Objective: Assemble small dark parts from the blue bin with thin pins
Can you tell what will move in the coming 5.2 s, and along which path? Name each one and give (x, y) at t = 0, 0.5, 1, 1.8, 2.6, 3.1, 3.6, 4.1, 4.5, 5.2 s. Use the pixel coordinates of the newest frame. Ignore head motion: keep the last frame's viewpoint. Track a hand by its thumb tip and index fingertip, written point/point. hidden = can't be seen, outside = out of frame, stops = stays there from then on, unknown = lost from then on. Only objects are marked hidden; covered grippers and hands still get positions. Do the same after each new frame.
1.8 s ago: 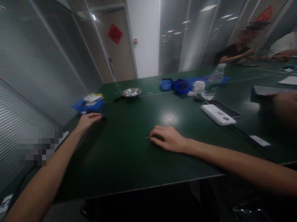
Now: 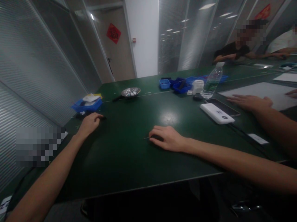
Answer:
small dark part: (103, 118) (104, 118) (143, 136) (142, 135) (143, 136) (116, 119) (109, 118) stops
left hand: (98, 123)/(102, 122) (102, 124)/(103, 123) (138, 143)/(142, 138) (139, 142)/(143, 133) (142, 146)/(148, 135) (113, 126)/(116, 122) (99, 126)/(97, 125) (101, 117)/(100, 117) (103, 120)/(102, 118) (109, 122)/(107, 120)

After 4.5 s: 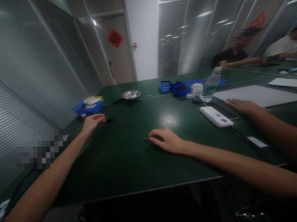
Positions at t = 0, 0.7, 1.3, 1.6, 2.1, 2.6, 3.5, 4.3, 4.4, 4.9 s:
small dark part: (110, 120) (110, 120) (108, 118) (108, 119) (108, 119) (141, 135) (143, 137) stops
left hand: (103, 122)/(102, 120) (109, 124)/(107, 122) (105, 124)/(105, 124) (104, 126)/(106, 123) (103, 124)/(104, 123) (136, 142)/(138, 141) (138, 144)/(142, 139) (140, 147)/(145, 140) stops

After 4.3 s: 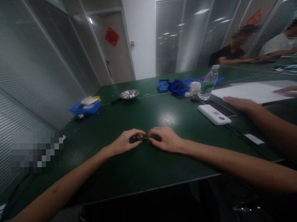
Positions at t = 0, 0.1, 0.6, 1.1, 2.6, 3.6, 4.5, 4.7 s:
small dark part: (141, 138) (142, 139) (141, 138) (141, 139) (112, 123) (99, 120) stops
left hand: (139, 147)/(144, 139) (139, 148)/(144, 139) (139, 148)/(145, 139) (139, 148)/(145, 139) (110, 129)/(111, 126) (91, 126)/(89, 124) (97, 125)/(95, 123) unknown

